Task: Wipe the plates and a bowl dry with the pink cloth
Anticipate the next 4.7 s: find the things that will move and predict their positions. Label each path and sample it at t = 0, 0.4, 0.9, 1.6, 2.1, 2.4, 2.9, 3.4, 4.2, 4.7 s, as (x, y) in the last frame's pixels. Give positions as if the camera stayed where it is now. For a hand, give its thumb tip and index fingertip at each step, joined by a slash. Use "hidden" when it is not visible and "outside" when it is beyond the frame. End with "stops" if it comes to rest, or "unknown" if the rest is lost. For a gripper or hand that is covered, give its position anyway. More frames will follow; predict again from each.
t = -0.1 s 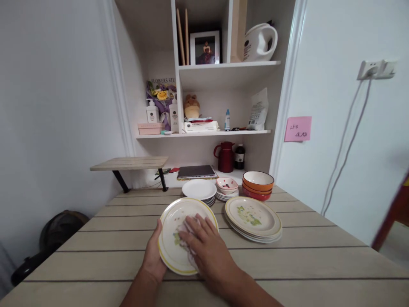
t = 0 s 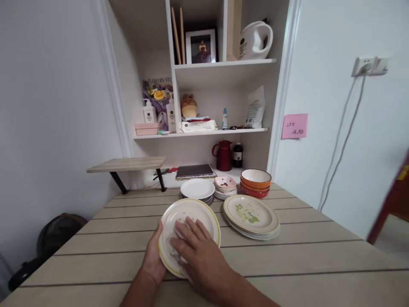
yellow-rimmed floral plate: (189, 237) (194, 247) (194, 243) (197, 249) (189, 236) (198, 254) (197, 249) (188, 237) (186, 235) (196, 247)
pink cloth: (181, 253) (201, 217) (184, 230) (183, 239) (183, 248) (195, 219) (175, 242) (192, 230) (195, 232) (182, 251)
left hand: (168, 222)/(182, 219) (176, 224)/(188, 221) (175, 225)/(186, 220) (175, 225)/(189, 223) (169, 224)/(181, 220) (181, 227)/(193, 224) (176, 225)/(189, 225) (169, 222)/(183, 216) (166, 223)/(178, 218) (175, 222)/(194, 225)
right hand: (182, 264)/(170, 243) (203, 224)/(199, 207) (188, 239)/(181, 220) (187, 244)/(177, 226) (182, 263)/(171, 239) (200, 225)/(193, 209) (181, 258)/(168, 237) (197, 245)/(189, 221) (207, 246)/(197, 214) (188, 268)/(178, 242)

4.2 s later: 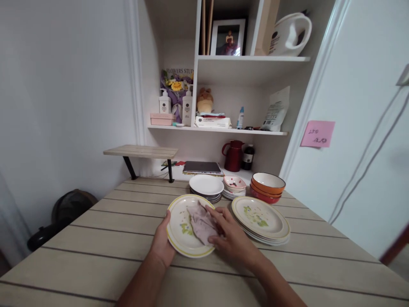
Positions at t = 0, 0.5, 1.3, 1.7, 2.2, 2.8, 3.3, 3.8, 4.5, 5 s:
yellow-rimmed floral plate: (193, 225) (202, 238) (203, 237) (201, 234) (202, 235) (199, 233) (197, 231) (202, 236) (201, 235) (204, 240)
pink cloth: (203, 223) (189, 240) (183, 233) (217, 231) (185, 234) (211, 206) (203, 246) (206, 203) (216, 225) (183, 226)
left hand: (175, 212)/(185, 209) (184, 212)/(201, 217) (178, 211)/(197, 214) (182, 212)/(198, 216) (183, 212)/(198, 215) (186, 215)/(195, 216) (189, 216)/(191, 214) (187, 214)/(198, 217) stops
right hand: (214, 239)/(206, 207) (194, 256)/(186, 230) (196, 254)/(180, 242) (220, 243)/(214, 227) (192, 254)/(179, 236) (206, 220)/(207, 205) (206, 268)/(196, 245) (206, 216)/(206, 200) (223, 245)/(212, 226) (184, 247)/(179, 219)

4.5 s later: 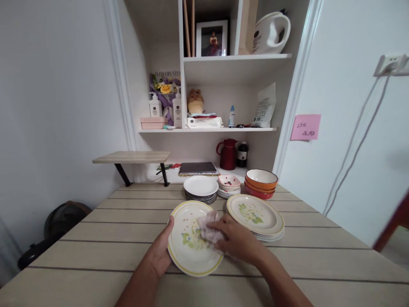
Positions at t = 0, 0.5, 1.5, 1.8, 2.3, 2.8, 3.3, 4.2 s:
pink cloth: (211, 227) (177, 231) (181, 228) (198, 212) (182, 241) (200, 219) (195, 223) (196, 226)
right hand: (219, 247)/(207, 228) (179, 253)/(173, 224) (183, 244)/(174, 226) (203, 225)/(194, 213) (191, 261)/(179, 242) (206, 234)/(198, 219) (200, 236)/(192, 220) (200, 241)/(191, 224)

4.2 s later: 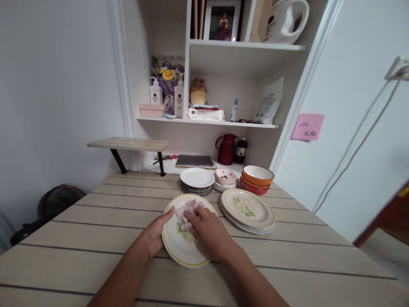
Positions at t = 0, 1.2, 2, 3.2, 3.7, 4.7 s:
pink cloth: (189, 215) (179, 224) (176, 239) (194, 205) (172, 218) (196, 203)
left hand: (179, 210)/(189, 213) (173, 205)/(190, 209) stops
right hand: (191, 229)/(184, 213) (188, 243)/(175, 223) (181, 248)/(170, 234) (200, 217)/(194, 207) (179, 233)/(174, 222) (200, 214)/(192, 204)

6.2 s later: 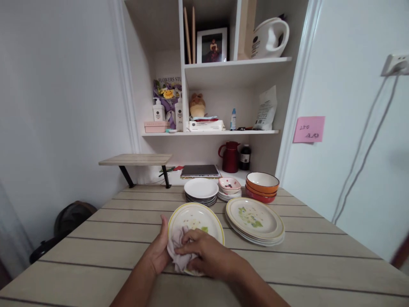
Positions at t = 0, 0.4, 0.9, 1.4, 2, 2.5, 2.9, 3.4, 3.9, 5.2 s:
yellow-rimmed floral plate: (196, 239) (198, 242) (199, 246) (198, 245) (199, 246) stops
pink cloth: (183, 252) (202, 227) (190, 222) (195, 250) (205, 233) (191, 218) (212, 249) (200, 216) (189, 258) (191, 244)
left hand: (171, 216)/(194, 221) (175, 217)/(195, 220) (179, 218)/(196, 223) (179, 219)/(197, 224) (181, 219)/(198, 225) (183, 219)/(197, 224) (180, 218)/(197, 224) (178, 217)/(197, 223) (179, 217)/(198, 225) (180, 218)/(200, 227)
right hand: (190, 273)/(174, 258) (211, 241)/(202, 223) (192, 236)/(187, 227) (200, 261)/(189, 244) (212, 262)/(201, 225) (193, 234)/(189, 220) (222, 260)/(209, 252) (200, 226)/(197, 219) (191, 270)/(181, 258) (198, 255)/(185, 242)

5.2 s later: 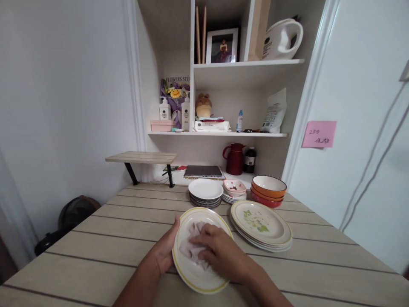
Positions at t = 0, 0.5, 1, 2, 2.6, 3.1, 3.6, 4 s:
pink cloth: (195, 244) (205, 229) (186, 234) (208, 213) (197, 212) (206, 230) (187, 219) (218, 262)
left hand: (184, 217)/(203, 227) (187, 219)/(203, 225) (185, 218)/(199, 225) stops
right hand: (202, 256)/(189, 242) (209, 234)/(205, 226) (187, 253)/(180, 234) (213, 221)/(210, 215) (200, 225)/(195, 213) (222, 254)/(203, 230) (189, 234)/(185, 226) (217, 269)/(212, 256)

